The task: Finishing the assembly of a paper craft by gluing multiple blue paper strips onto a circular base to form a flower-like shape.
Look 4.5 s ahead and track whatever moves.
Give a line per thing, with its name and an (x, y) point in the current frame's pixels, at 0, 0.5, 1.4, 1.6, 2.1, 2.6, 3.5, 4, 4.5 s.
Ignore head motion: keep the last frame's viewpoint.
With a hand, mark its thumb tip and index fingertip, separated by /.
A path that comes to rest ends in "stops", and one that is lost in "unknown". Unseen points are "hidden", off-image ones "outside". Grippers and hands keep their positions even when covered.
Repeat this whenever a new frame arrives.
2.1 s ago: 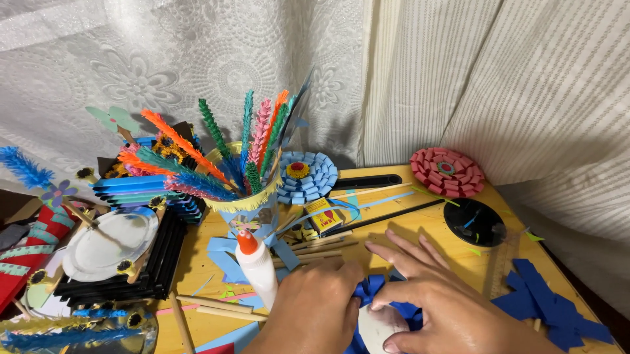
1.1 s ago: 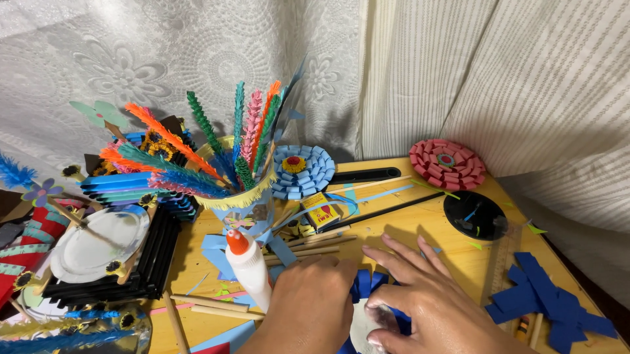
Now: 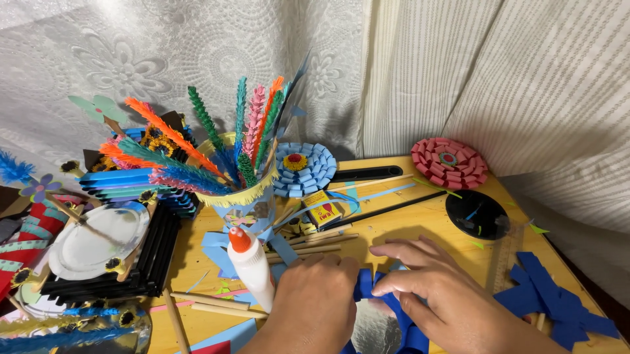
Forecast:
left hand: (339, 289)/(343, 283) (344, 287)/(344, 282) (333, 308)/(347, 274) (333, 305)/(353, 268) (346, 302)/(359, 269) (342, 302)/(365, 257) (347, 309)/(367, 268) (341, 312)/(367, 257) (336, 315)/(373, 258)
right hand: (404, 294)/(378, 302) (399, 306)/(359, 306) (395, 306)/(361, 312) (397, 308)/(365, 315) (379, 313)/(367, 282) (378, 306)/(367, 290) (378, 311)/(369, 289) (378, 311)/(358, 296) (379, 304)/(361, 299)

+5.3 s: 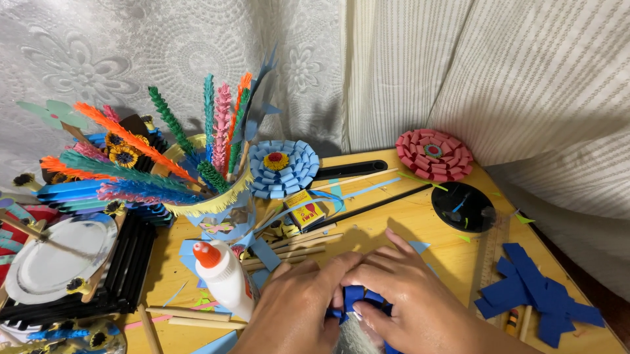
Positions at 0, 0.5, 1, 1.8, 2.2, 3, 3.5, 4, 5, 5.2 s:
left hand: (323, 320)/(359, 253) (324, 321)/(358, 251) (332, 322)/(348, 251) (339, 309)/(335, 300) (345, 312)/(338, 316) (338, 328)/(347, 296) (331, 319)/(344, 312) (330, 317)/(350, 318) (327, 325)/(346, 318) (338, 333)/(343, 311)
right hand: (362, 304)/(345, 300) (358, 307)/(343, 298) (358, 313)/(342, 287) (360, 311)/(347, 294) (358, 310)/(350, 300) (373, 317)/(360, 289) (373, 314)/(361, 296) (367, 307)/(377, 312) (370, 312)/(365, 305) (367, 313)/(367, 306)

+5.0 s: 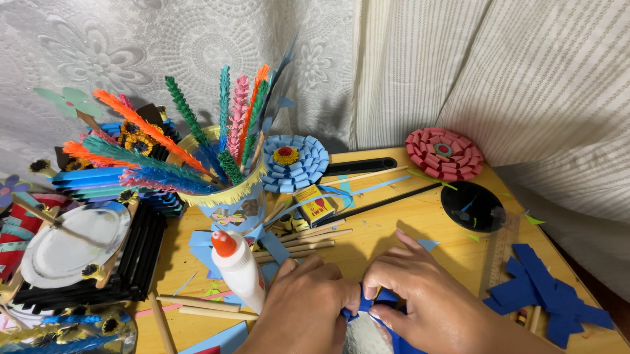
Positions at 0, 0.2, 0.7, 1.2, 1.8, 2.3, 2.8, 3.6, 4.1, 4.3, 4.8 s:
left hand: (334, 319)/(353, 314) (344, 328)/(350, 306) (339, 320)/(353, 319) (339, 320)/(352, 318) (337, 322)/(352, 318) (335, 319)/(352, 319) (339, 320)/(354, 317) (344, 306)/(346, 291) (355, 311)/(345, 312) (352, 312)/(344, 312) (354, 306)/(346, 311)
right hand: (377, 308)/(373, 301) (374, 309)/(375, 302) (376, 306)/(375, 303) (376, 307)/(372, 302) (366, 306)/(372, 309) (363, 300)/(369, 316) (364, 299)/(366, 314) (367, 303)/(380, 308) (364, 309)/(377, 312) (366, 310)/(377, 311) (398, 284)/(389, 279)

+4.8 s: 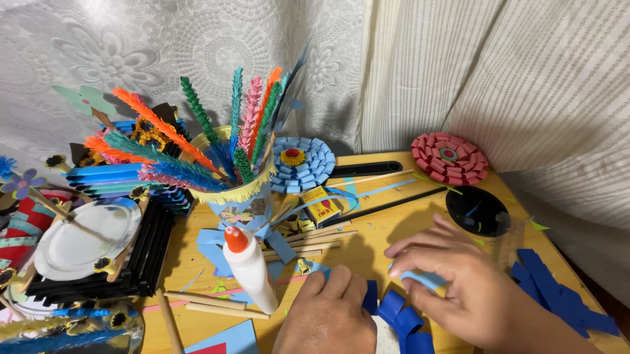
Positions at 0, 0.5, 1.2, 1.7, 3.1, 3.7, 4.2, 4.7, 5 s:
round base with dark blue paper loops: (380, 334) (380, 334) (376, 328) (372, 326) (371, 325) (370, 328) stops
left hand: (358, 306)/(350, 311) (367, 305)/(358, 305) (351, 303)/(370, 266) (347, 293)/(370, 262) (338, 289)/(358, 264) (336, 296)/(357, 259) (355, 293)/(363, 259) (349, 290)/(363, 258) (348, 293)/(362, 261)
right hand: (403, 284)/(394, 279) (384, 318)/(366, 277) (388, 322)/(379, 260) (381, 311)/(384, 322) (381, 312)/(367, 315) (398, 314)/(369, 318) (389, 315)/(366, 316) (377, 320)/(369, 325) (383, 319)/(362, 316)

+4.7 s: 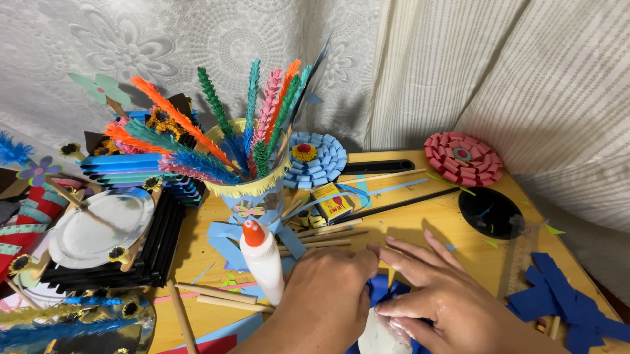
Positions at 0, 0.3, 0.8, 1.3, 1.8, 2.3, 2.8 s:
left hand: (359, 288)/(374, 256) (358, 291)/(373, 259) (355, 291)/(364, 273) (350, 297)/(361, 279) (345, 309)/(358, 275) (341, 307)/(359, 275) (350, 302)/(361, 265)
right hand: (389, 320)/(379, 324) (394, 318)/(372, 315) stops

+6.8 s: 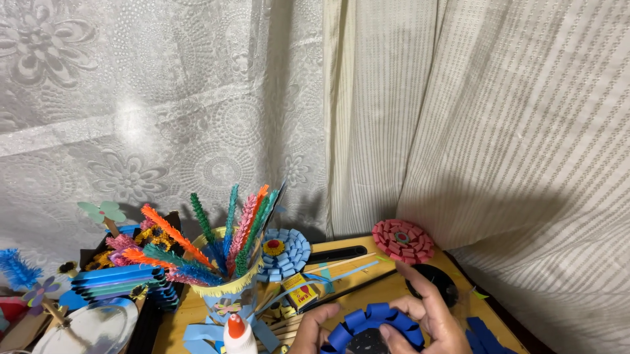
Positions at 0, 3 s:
round base with dark blue paper loops: (372, 339) (366, 352)
right hand: (381, 330)/(399, 260) (372, 337)/(374, 273)

